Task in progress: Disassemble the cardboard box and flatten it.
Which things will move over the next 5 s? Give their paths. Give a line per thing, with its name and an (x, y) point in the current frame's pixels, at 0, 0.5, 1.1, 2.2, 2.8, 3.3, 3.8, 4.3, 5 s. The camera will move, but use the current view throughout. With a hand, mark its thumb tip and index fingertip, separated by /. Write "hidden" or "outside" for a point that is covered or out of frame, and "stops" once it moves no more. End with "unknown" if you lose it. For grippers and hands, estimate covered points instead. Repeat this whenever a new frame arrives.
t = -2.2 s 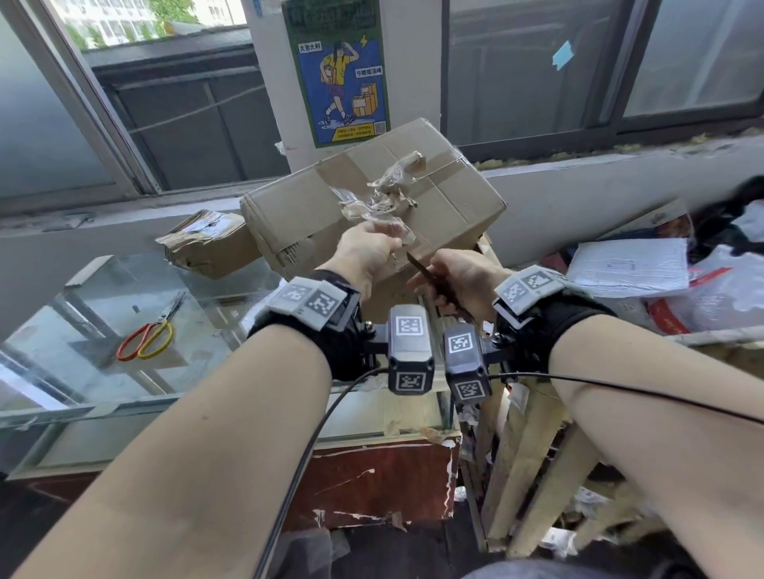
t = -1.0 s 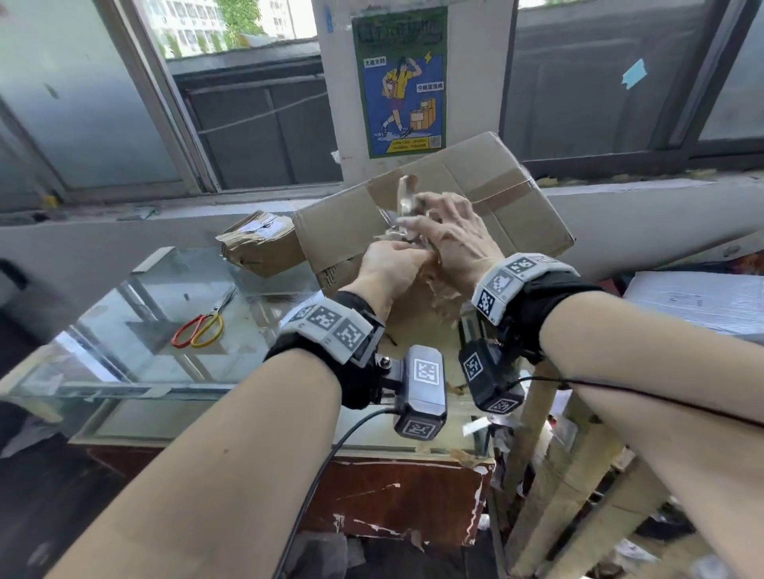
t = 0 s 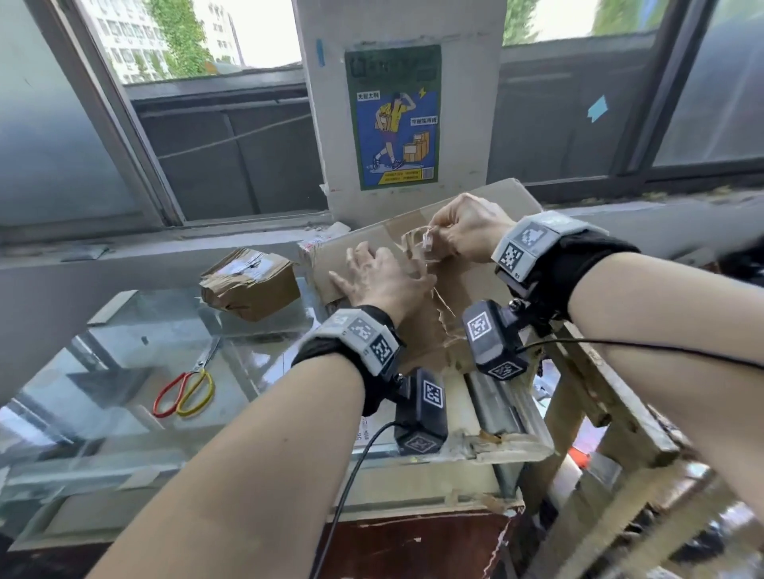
large cardboard box: (436, 272) (441, 295) (437, 297) (434, 307) (442, 304) (442, 304) (442, 304) (442, 304) (440, 288)
crumpled packing tape strip: (420, 241) (429, 214) (430, 224) (409, 209) (435, 215) (401, 194) (402, 195) (410, 163) (421, 216)
left hand: (434, 271)/(383, 254) (414, 260)/(412, 264) (428, 255)/(413, 257) (411, 277)/(406, 248) (420, 243)/(417, 245) (373, 229)/(392, 240) (373, 209)/(389, 225) (437, 196)/(444, 200) (450, 289)/(426, 268)
right hand: (427, 232)/(422, 245) (441, 186)/(440, 207) (441, 263)/(451, 257) (444, 223)/(424, 202) (453, 209)/(435, 218) (445, 217)/(442, 216) (459, 216)/(468, 219) (431, 250)/(443, 254) (444, 247)/(449, 249)

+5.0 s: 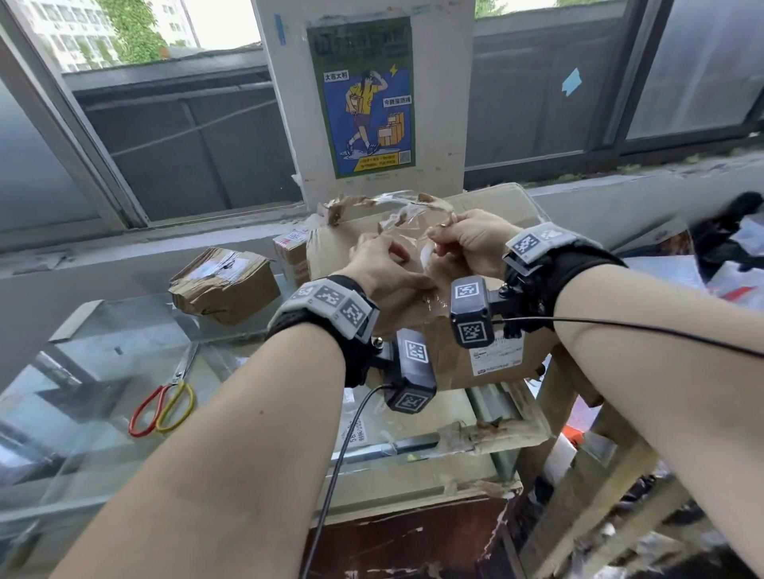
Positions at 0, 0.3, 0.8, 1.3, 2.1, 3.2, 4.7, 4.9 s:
large cardboard box: (432, 286) (432, 288) (441, 290) (448, 295) stops
crumpled packing tape strip: (403, 205) (405, 205) (404, 211) (398, 218) (385, 214) (392, 217) stops
left hand: (439, 282)/(411, 260) (440, 284)/(421, 256) (438, 270)/(414, 267) (411, 271)/(420, 265) (387, 290)/(418, 262) (383, 284)/(423, 260) (439, 267)/(412, 240) (438, 264)/(412, 237)
right hand: (429, 237)/(435, 239) (433, 235)/(436, 233) (416, 234)/(425, 248) (424, 277)/(404, 277) (436, 257)/(408, 268) (411, 268)/(440, 268) (443, 283)/(450, 288) (448, 270)/(451, 272)

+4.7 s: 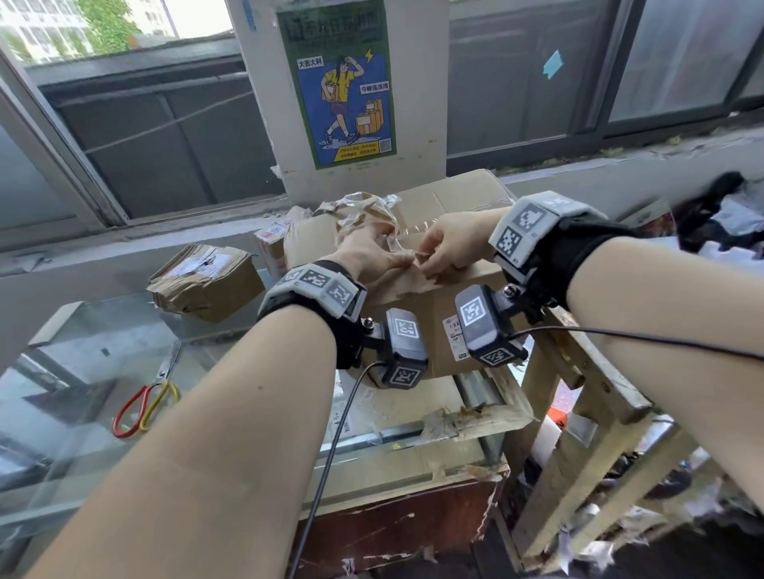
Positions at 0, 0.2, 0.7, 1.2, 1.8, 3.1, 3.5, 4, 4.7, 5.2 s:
large cardboard box: (412, 284) (413, 283) (411, 281) (413, 278) (417, 284) (410, 283) (425, 301) (421, 299) (422, 287) (423, 284)
crumpled packing tape strip: (364, 210) (366, 211) (371, 211) (378, 213) (381, 208) (372, 212) (386, 204) (381, 203) (386, 197) (397, 193)
left hand: (416, 255)/(390, 229) (415, 252)/(390, 226) (412, 243)/(393, 242) (415, 251)/(384, 235) (401, 274)/(381, 222) (376, 252)/(369, 249) (387, 271)/(386, 264) (401, 256)/(398, 254) (404, 221)/(395, 246) (412, 214)/(400, 241)
right hand: (420, 272)/(426, 276) (424, 257)/(426, 259) (404, 223)/(419, 231) (412, 252)/(410, 252) (414, 219)/(415, 224) (399, 185)/(413, 218) (421, 160)/(413, 166) (411, 190)/(418, 191) (396, 257)/(403, 251) (396, 245)/(409, 250)

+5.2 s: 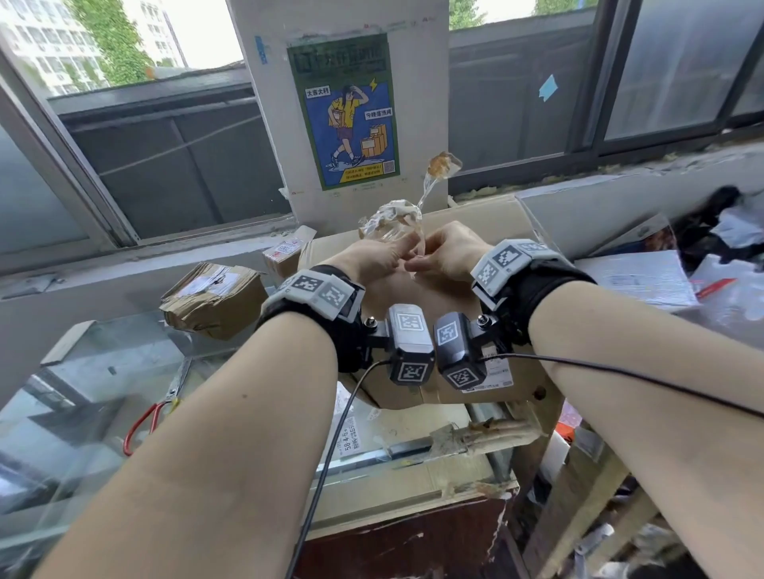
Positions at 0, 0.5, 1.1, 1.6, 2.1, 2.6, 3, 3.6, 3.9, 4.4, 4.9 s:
crumpled packing tape strip: (403, 215) (412, 215) (418, 207) (417, 208) (411, 208) (412, 204) (425, 200) (436, 199) (435, 192) (419, 197) (429, 199)
left hand: (418, 235)/(406, 260) (411, 279)/(411, 261) (409, 289)/(416, 263) (408, 295)/(414, 264) (408, 290)/(416, 261) (424, 294)/(418, 257) (427, 293)/(421, 257) (431, 298)/(433, 257) (448, 314)/(441, 258) (446, 312)/(435, 236) (449, 311)/(441, 257)
right hand: (403, 264)/(416, 269) (417, 242)/(421, 250) (434, 224)/(435, 236) (431, 222)/(429, 238) (420, 278)/(435, 259) (428, 263)/(436, 260) (440, 251)/(450, 253) (457, 237)/(473, 239) (466, 233)/(458, 241) (436, 266)/(450, 238) (459, 248)/(462, 250)

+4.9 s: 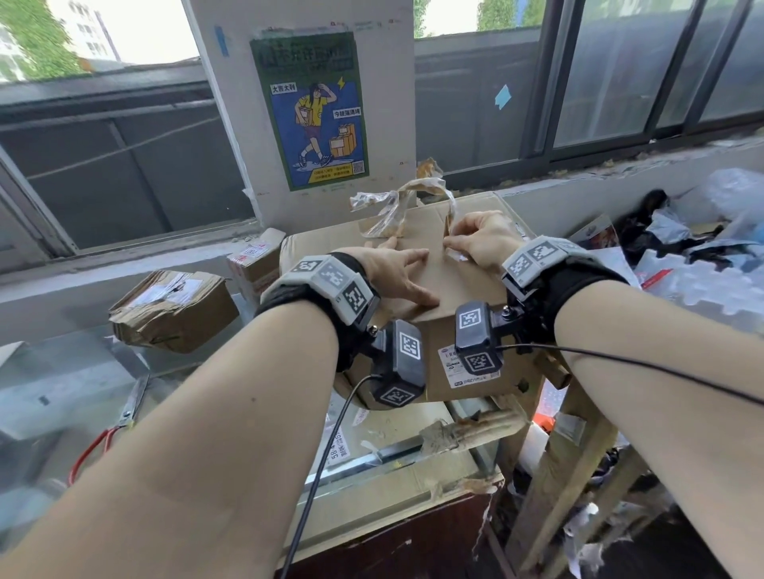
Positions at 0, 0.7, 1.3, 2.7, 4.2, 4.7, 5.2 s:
large cardboard box: (420, 298) (420, 296) (382, 296) (339, 303) stops
crumpled packing tape strip: (412, 191) (425, 180) (366, 156) (352, 192) (361, 196) (358, 186) (351, 192)
left hand: (440, 302)/(426, 249) (442, 303)/(429, 251) (370, 291)/(386, 223) (408, 331)/(375, 247) (407, 333)/(390, 251) stops
right hand: (442, 240)/(446, 241) (457, 227)/(465, 228) (400, 199)/(402, 195) (391, 235)/(391, 237) (423, 224)/(426, 230) (400, 244)/(411, 247) (404, 247)/(424, 256)

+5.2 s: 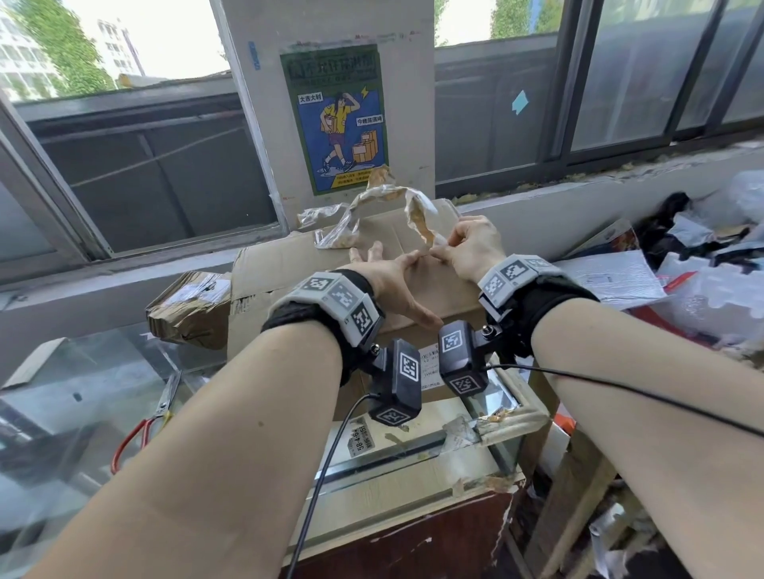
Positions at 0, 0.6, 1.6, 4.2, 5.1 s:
crumpled packing tape strip: (380, 193) (382, 189) (387, 192) (383, 199) (390, 180)
left hand: (439, 327)/(416, 250) (437, 326)/(416, 252) (439, 329)/(418, 248) (431, 323)/(440, 234) (430, 291)/(431, 253)
right hand: (429, 246)/(449, 253) (442, 227)/(456, 241) (480, 216)/(476, 226) (458, 238)/(461, 238) (478, 219)/(491, 231)

